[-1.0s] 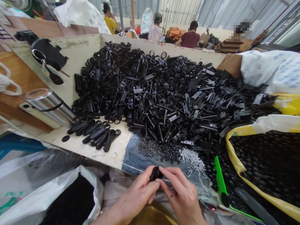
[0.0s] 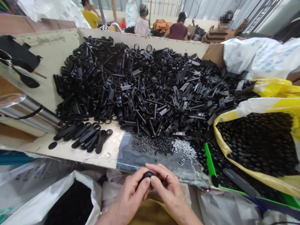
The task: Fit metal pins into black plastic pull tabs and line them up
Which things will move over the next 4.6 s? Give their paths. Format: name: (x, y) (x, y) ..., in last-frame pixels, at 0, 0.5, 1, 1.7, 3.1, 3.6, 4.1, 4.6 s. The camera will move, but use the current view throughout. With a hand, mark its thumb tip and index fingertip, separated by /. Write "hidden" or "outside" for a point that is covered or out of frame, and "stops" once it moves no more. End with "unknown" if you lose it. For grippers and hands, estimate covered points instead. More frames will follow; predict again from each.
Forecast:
black plastic pull tab with ring end: (146, 178) (144, 174) (141, 175) (145, 180) (142, 157) (141, 162) (141, 163) (144, 172)
small awl with black handle: hidden (164, 170) (162, 171) (164, 177) (174, 164) (170, 170) (171, 175) (172, 172)
left hand: (148, 177)/(155, 170) (151, 178)/(149, 175) (152, 176)/(149, 176) (151, 183)/(153, 182) (154, 155)/(151, 160) (153, 162)/(149, 166) (154, 164)/(149, 167) (150, 174)/(153, 166)
right hand: (152, 176)/(148, 166) (152, 165)/(145, 162) (148, 172)/(143, 164) (151, 181)/(143, 171) (160, 158)/(158, 159) (155, 165)/(153, 167) (156, 167)/(153, 167) (160, 166)/(158, 167)

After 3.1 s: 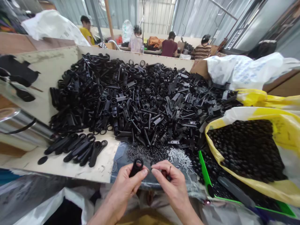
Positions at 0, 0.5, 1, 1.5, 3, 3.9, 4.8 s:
black plastic pull tab with ring end: (136, 169) (135, 175) (136, 176) (138, 185) (139, 181) (136, 179) (136, 178)
small awl with black handle: (168, 175) (164, 181) (165, 187) (166, 183) hidden hidden hidden
left hand: (148, 166)/(146, 171) (147, 173)/(144, 178) (147, 176)/(143, 179) (144, 187)/(147, 178) (143, 183)/(145, 185) (140, 180)/(141, 188) (140, 179)/(141, 179)
right hand: (154, 169)/(152, 170) (149, 177)/(147, 180) (151, 179)/(148, 179) (154, 178)/(153, 179) (146, 184)/(142, 189) (153, 186)/(143, 182) (154, 188)/(143, 179)

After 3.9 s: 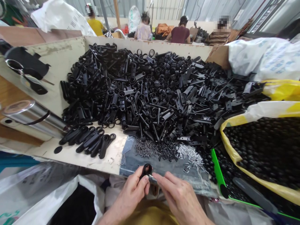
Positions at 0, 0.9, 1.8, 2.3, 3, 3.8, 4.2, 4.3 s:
black plastic pull tab with ring end: (145, 173) (145, 172) (137, 170) (149, 172) (136, 168) (142, 159) stops
flat black plastic lever piece: hidden hidden hidden (162, 167) (151, 175) (146, 163) stops
small awl with black handle: hidden hidden (182, 136) hidden hidden (159, 181) (158, 180) (157, 178)
left hand: (149, 174)/(150, 182) (148, 173)/(150, 173) (144, 160)/(146, 160) (161, 167)/(155, 161) (139, 159)/(142, 157) (144, 155)/(146, 153) (148, 157)/(149, 152) (149, 159)/(149, 153)
right hand: (163, 182)/(152, 176) (163, 183)/(152, 173) (187, 136)/(186, 140) (162, 169)/(163, 174) (162, 180)/(156, 175) (153, 173)/(150, 170) stops

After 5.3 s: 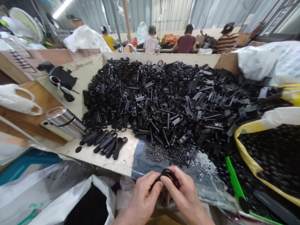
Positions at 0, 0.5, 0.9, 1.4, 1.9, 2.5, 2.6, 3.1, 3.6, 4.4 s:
black plastic pull tab with ring end: (164, 178) (168, 172) (151, 171) (130, 154) (126, 149) (129, 152) (130, 151) (127, 149) stops
flat black plastic lever piece: (161, 179) (165, 174) (151, 174) (129, 157) (126, 151) (129, 155) (130, 154) (126, 151) stops
black plastic pull tab with ring end: hidden hidden hidden hidden hidden hidden hidden (130, 129) (138, 126) (164, 181)
small awl with black handle: hidden hidden hidden (140, 141) (136, 135) (135, 137) (136, 136) hidden hidden hidden
left hand: (161, 180)/(164, 182) (159, 181)/(165, 176) (142, 176)/(141, 168) (128, 163)/(132, 157) (123, 155)/(127, 151) (121, 156)/(129, 155) (118, 154)/(130, 153) (82, 161)/(99, 150) (92, 158)/(112, 145) (170, 168)/(173, 168)

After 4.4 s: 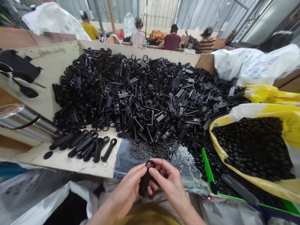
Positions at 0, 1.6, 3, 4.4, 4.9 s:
black plastic pull tab with ring end: (146, 179) (134, 177) (138, 175) (134, 181) (132, 186)
small awl with black handle: hidden (167, 127) (159, 177) (153, 174) (153, 180)
left hand: (151, 166)/(155, 165) (137, 166)/(142, 165) (142, 182)/(147, 169) (139, 188)/(139, 177) (140, 188)/(139, 184)
right hand: (151, 167)/(149, 163) (163, 129)/(165, 134) (148, 169)/(142, 169) (139, 168)/(135, 170) (138, 181)/(133, 174)

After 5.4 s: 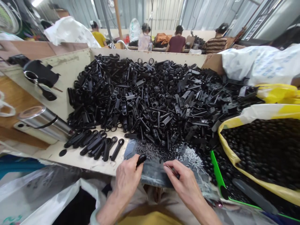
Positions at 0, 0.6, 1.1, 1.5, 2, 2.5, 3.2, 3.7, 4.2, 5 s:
black plastic pull tab with ring end: (139, 162) (136, 170) (147, 179) (145, 170) (131, 165) (130, 167) (135, 173) (136, 174) (137, 169) (144, 175)
small awl with black handle: (176, 174) (158, 167) (166, 178) (167, 172) (168, 167) (178, 169) (169, 166) (160, 165) (162, 168) (163, 180)
left hand: (139, 161)/(141, 163) (142, 167)/(143, 167) (147, 176)/(150, 178) (141, 168)/(145, 172) (141, 162)/(139, 166) (141, 164)/(138, 171) (146, 163)/(145, 171) (148, 164)/(146, 173) (149, 163)/(148, 172) (149, 176)/(151, 168)
right hand: (166, 166)/(163, 169) (147, 163)/(147, 171) (155, 172)/(155, 180) (152, 162)/(147, 163) (162, 159)/(159, 163) (169, 162)/(164, 164) (157, 164)/(156, 168) (150, 164)/(148, 167) (150, 166)/(149, 169) (152, 172)/(149, 171)

